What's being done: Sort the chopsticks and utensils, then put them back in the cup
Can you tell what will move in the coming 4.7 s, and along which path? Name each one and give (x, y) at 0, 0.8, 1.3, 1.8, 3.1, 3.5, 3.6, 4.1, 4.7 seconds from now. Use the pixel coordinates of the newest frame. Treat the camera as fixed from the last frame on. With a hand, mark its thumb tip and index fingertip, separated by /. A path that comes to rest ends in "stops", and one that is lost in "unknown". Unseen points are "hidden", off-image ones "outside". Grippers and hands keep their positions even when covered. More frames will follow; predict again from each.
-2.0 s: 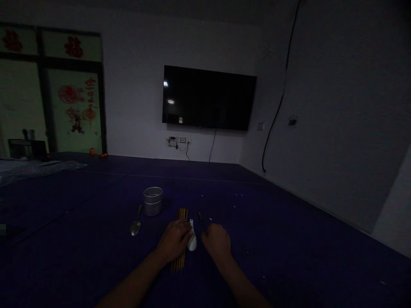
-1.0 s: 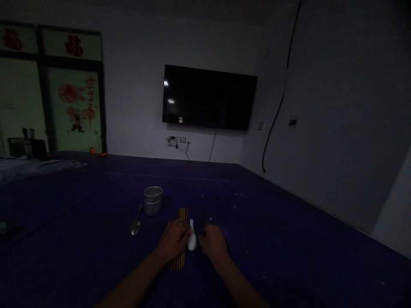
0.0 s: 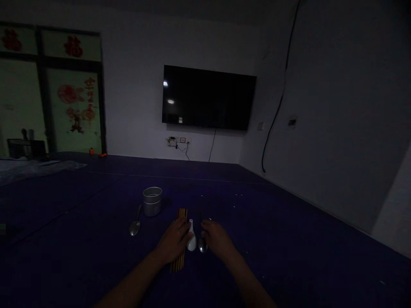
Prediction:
large metal spoon: (136, 222) (136, 222) (136, 222) (136, 222) (132, 195) (196, 212) (200, 215) (212, 215) (210, 233)
left hand: (192, 235)/(193, 225) (192, 235)/(192, 224) (191, 233)/(192, 225) (162, 221)/(161, 223) (137, 202)/(133, 191) (185, 229)/(192, 217) (190, 232)/(196, 220) (189, 229)/(194, 218) (187, 227)/(189, 228)
right hand: (203, 235)/(197, 229) (200, 249)/(195, 232) (200, 234)/(195, 224) (201, 224)/(200, 232) (201, 222)/(199, 228) (190, 222)/(188, 235) (192, 220)/(190, 234) (213, 217)/(207, 221) (212, 229)/(209, 235)

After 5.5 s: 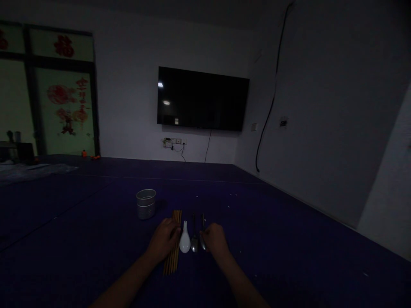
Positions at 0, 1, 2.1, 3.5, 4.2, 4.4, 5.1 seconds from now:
metal cup: (146, 204) (146, 204) (152, 200) (226, 214) (224, 215) stops
left hand: (181, 229)/(183, 230) (180, 228)/(182, 229) (152, 210)/(157, 206) (173, 226)/(168, 237) (173, 227)/(168, 238) (173, 228)/(167, 239) (171, 230)/(167, 239)

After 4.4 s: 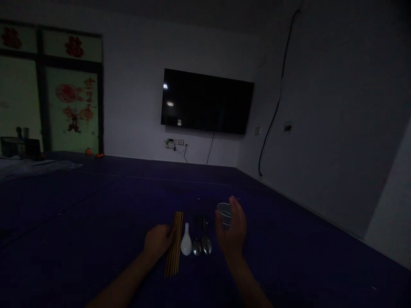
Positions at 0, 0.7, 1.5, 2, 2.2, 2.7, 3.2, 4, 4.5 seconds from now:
right hand: (217, 212)/(227, 201) (191, 236)/(185, 239) (188, 237)/(183, 239) stops

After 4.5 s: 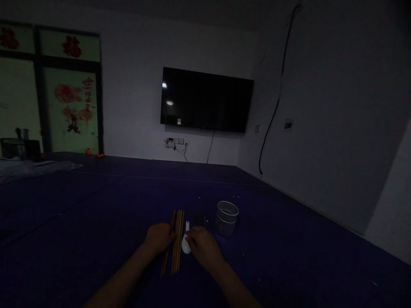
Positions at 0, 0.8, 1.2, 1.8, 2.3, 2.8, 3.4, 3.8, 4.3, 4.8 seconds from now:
pair of wooden chopsticks: (168, 242) (168, 242) (168, 241) (169, 241) (168, 241) (166, 242) (165, 240) (178, 234) (201, 226) (260, 205)
left hand: (174, 233)/(169, 236) (172, 234)/(168, 236) (173, 233)/(169, 236) (174, 235)/(168, 237) (172, 235)/(168, 237) (170, 235)/(167, 235) (168, 233)/(166, 234) (182, 232)/(178, 229) (194, 240)/(190, 239) (185, 229)/(183, 236)
right hand: (189, 237)/(182, 236) (188, 237)/(182, 236) (188, 238)/(182, 236) (188, 238)/(182, 236) (188, 238)/(182, 236) (188, 238)/(182, 236) (188, 238)/(182, 236) (189, 222)/(187, 239) (205, 214)/(199, 222) (252, 204)/(247, 204)

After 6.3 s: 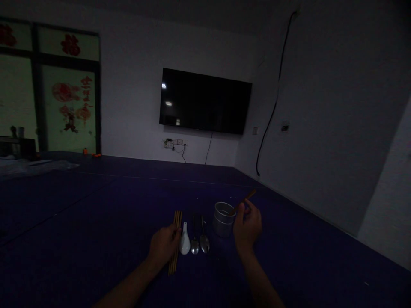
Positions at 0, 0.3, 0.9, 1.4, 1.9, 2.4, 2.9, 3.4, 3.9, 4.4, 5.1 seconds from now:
pair of wooden chopsticks: (173, 242) (173, 242) (173, 242) (173, 242) (170, 241) (167, 240) (167, 241) (166, 241) (175, 231) (203, 223) (245, 205)
left hand: (179, 230)/(178, 236) (177, 231)/(174, 235) (175, 233)/(174, 233) (174, 233)/(175, 234) (171, 235)/(173, 233) (169, 231)/(167, 234) (171, 232)/(165, 238) (169, 232)/(166, 238) (178, 224)/(175, 231) (187, 235)/(184, 238) (179, 223)/(178, 235)
right hand: (243, 205)/(245, 201) (192, 226)/(189, 229) (184, 244)/(180, 239) (183, 249)/(177, 242) (183, 248)/(177, 242) (183, 248)/(178, 240) (183, 246)/(177, 240) (182, 246)/(178, 238) (186, 226)/(181, 234) (204, 216)/(198, 221) (240, 204)/(236, 213)

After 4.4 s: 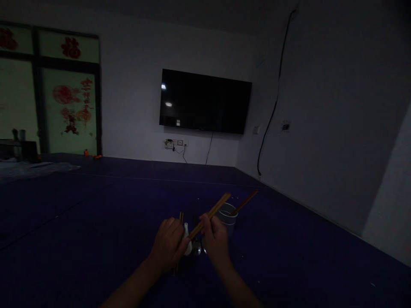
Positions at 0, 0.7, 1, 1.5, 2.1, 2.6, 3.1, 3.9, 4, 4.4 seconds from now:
pair of wooden chopsticks: (204, 223) (246, 205) (240, 208) stops
left hand: (188, 236)/(186, 238) (179, 224)/(179, 236) (179, 224)/(178, 237) (175, 224)/(173, 238) (174, 226)/(170, 242) (175, 227)/(172, 241) (175, 241)/(172, 248) (181, 233)/(174, 241) (181, 235)/(174, 242) (179, 237)/(174, 244)
right hand: (205, 216)/(199, 222) (241, 204)/(237, 213) (234, 207)/(233, 216) (235, 207)/(234, 213) (239, 207)/(236, 215) (250, 205)/(250, 208) (194, 227)/(199, 233) (182, 253)/(183, 236) (182, 253)/(184, 239) (183, 253)/(184, 240)

